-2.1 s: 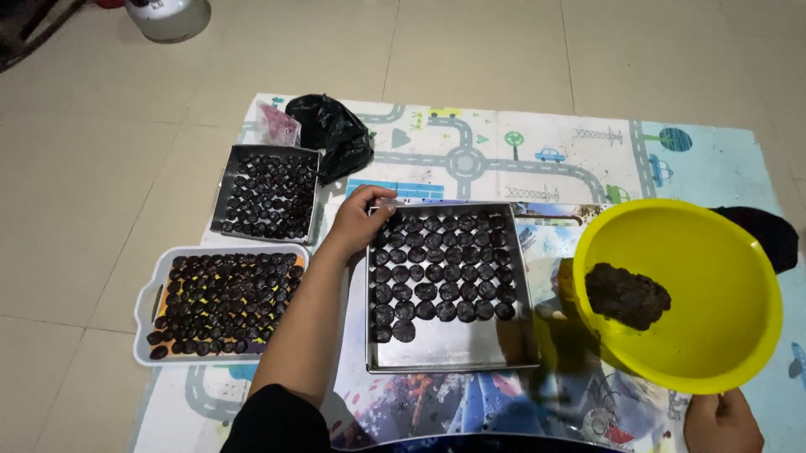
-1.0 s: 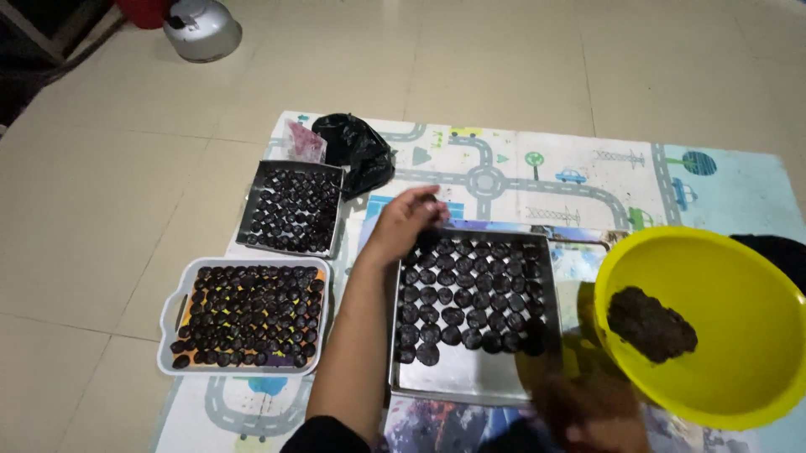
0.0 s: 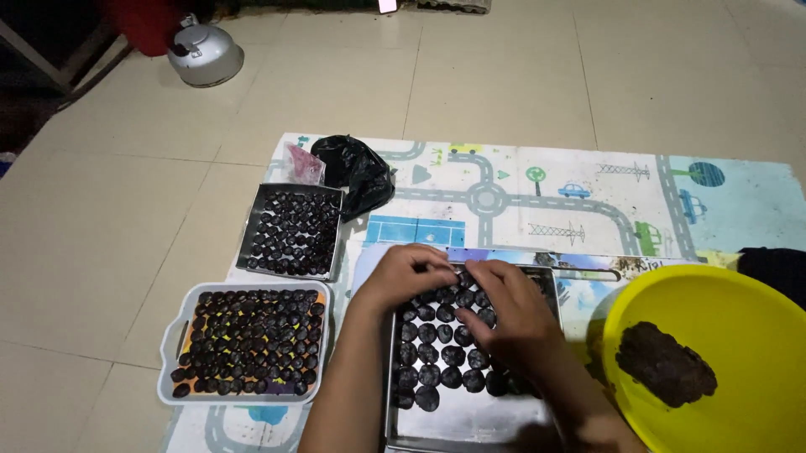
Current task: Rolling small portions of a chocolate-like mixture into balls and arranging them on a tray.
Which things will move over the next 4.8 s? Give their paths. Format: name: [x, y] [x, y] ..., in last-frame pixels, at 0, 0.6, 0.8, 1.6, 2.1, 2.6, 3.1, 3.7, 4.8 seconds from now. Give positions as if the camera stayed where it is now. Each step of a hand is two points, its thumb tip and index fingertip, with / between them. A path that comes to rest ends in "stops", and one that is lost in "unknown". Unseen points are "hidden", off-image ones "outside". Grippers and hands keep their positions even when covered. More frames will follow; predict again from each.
left hand: [450, 281]/[450, 270] [474, 282]/[481, 284] [472, 276]/[475, 281] [476, 279]/[481, 276] [476, 283]/[472, 291] [479, 283]/[475, 290] [477, 276]/[474, 283] [479, 285]/[469, 294] [479, 289]/[467, 292]
right hand: [463, 317]/[472, 266] [474, 283]/[472, 270] [467, 287]/[472, 262] [475, 284]/[480, 266] [475, 288]/[479, 255] stops

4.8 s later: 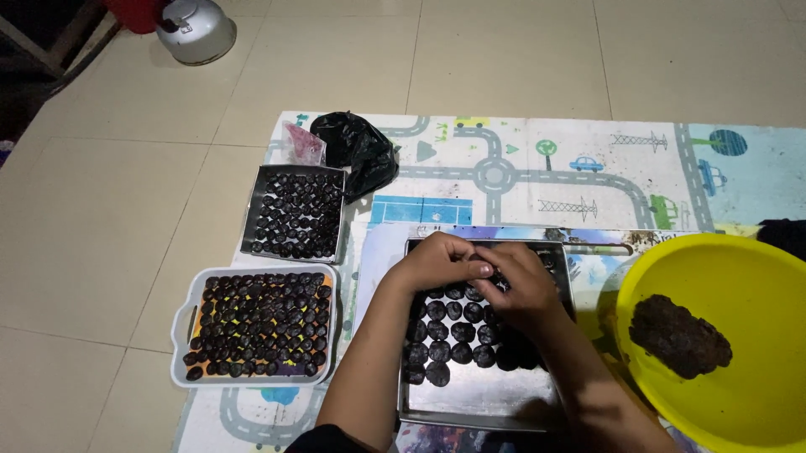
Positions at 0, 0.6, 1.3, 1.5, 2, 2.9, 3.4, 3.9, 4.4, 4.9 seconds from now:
left hand: [485, 274]/[472, 277] [488, 272]/[470, 284] [487, 277]/[474, 276] [489, 280]/[479, 280] [492, 274]/[473, 283] [489, 273]/[477, 280] [486, 265]/[484, 278] [486, 259]/[486, 264] [486, 274]/[471, 277] [490, 276]/[472, 285]

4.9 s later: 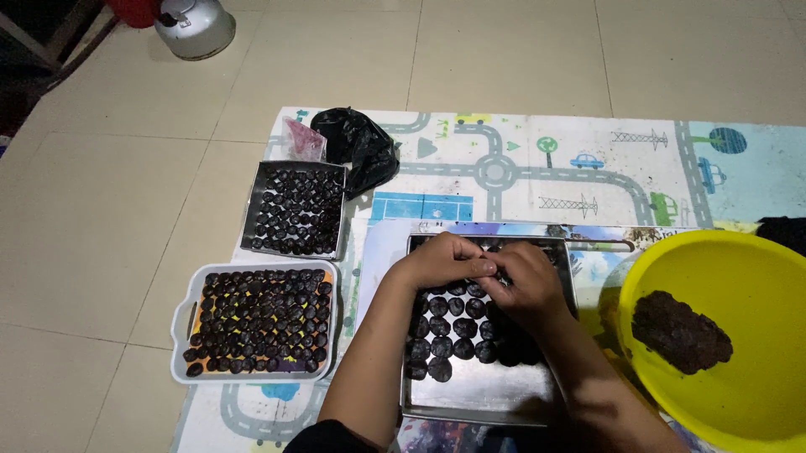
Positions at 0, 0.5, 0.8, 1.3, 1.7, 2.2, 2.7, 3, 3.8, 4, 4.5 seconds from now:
small chocolate dough portion: hidden hidden hidden [490, 253] [490, 251] [476, 241] hidden hidden hidden hidden hidden
tiny chocolate dough scrap: hidden hidden hidden hidden hidden [497, 285] [588, 330] [648, 361] [657, 363] stops
left hand: [492, 272]/[474, 281] [493, 260]/[481, 273] [492, 257]/[485, 266] [488, 255]/[486, 259] [487, 251]/[488, 256] [480, 239]/[489, 224] [476, 236]/[484, 231] [475, 234]/[482, 242] [471, 228]/[474, 247] [473, 231]/[478, 245] [473, 240]/[480, 231]
right hand: [477, 271]/[484, 255] [484, 264]/[482, 244] [485, 259]/[486, 241] [488, 260]/[490, 244] [497, 255]/[496, 245] [489, 289]/[497, 274] [532, 393]/[531, 368] [650, 387]/[671, 382] outside outside/[359, 448] [445, 312]/[438, 281]

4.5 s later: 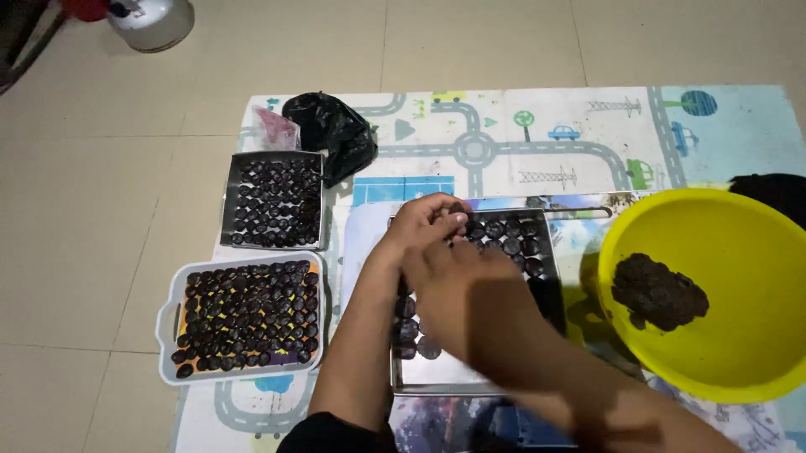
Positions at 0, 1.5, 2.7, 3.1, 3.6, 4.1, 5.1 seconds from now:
left hand: [459, 219]/[465, 209] [467, 222]/[466, 234] [466, 216]/[470, 224] [467, 225]/[462, 231] [470, 224]/[470, 239] [469, 219]/[473, 228] [471, 222]/[466, 242]
right hand: [434, 290]/[425, 261] [465, 230]/[465, 212] [462, 230]/[460, 206] [458, 236]/[462, 203] [462, 230]/[460, 211] stops

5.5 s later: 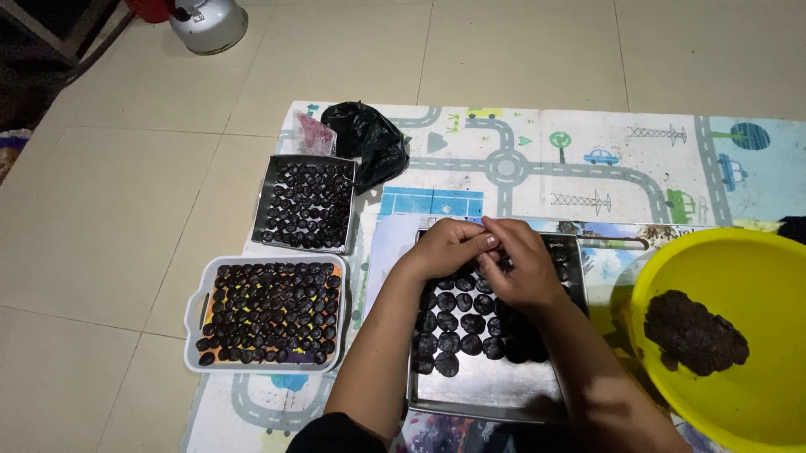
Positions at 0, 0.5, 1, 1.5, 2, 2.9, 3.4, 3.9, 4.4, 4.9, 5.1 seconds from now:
left hand: [495, 240]/[493, 254] [489, 241]/[491, 243] [484, 227]/[488, 217] [490, 237]/[492, 226] [494, 246]/[495, 226] [491, 248]/[491, 236] [492, 250]/[488, 244] [490, 243]/[487, 240] [493, 248]/[489, 240] [494, 249]/[489, 242] [490, 243]/[488, 237]
right hand: [483, 253]/[484, 219] [484, 250]/[491, 219] [492, 242]/[498, 220] [493, 241]/[491, 235] [504, 235]/[495, 238] [505, 233]/[503, 221] [505, 232]/[494, 226] [507, 234]/[499, 227] [503, 234]/[496, 229] [510, 235]/[503, 231] [507, 237]/[505, 222]

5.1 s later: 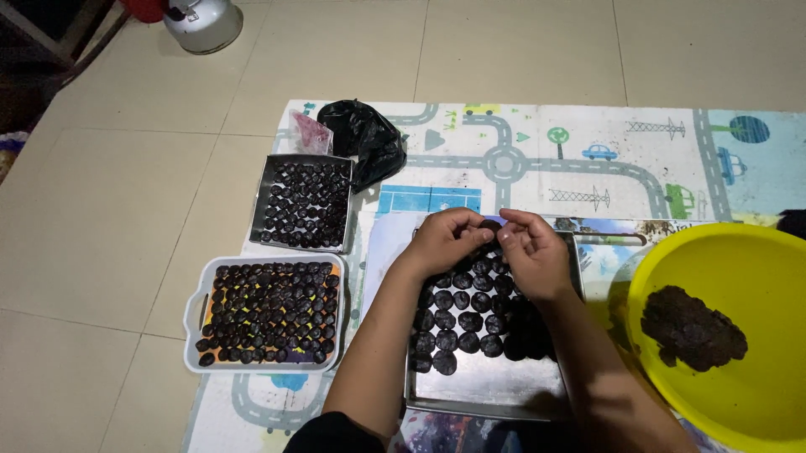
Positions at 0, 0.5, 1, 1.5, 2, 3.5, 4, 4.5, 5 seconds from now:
left hand: [489, 240]/[486, 234] [490, 240]/[488, 235] [488, 242]/[485, 237] [487, 233]/[491, 222] [486, 229]/[490, 217] [488, 231]/[489, 217] [487, 231]/[488, 208] [488, 231]/[489, 215] [484, 228]/[488, 221]

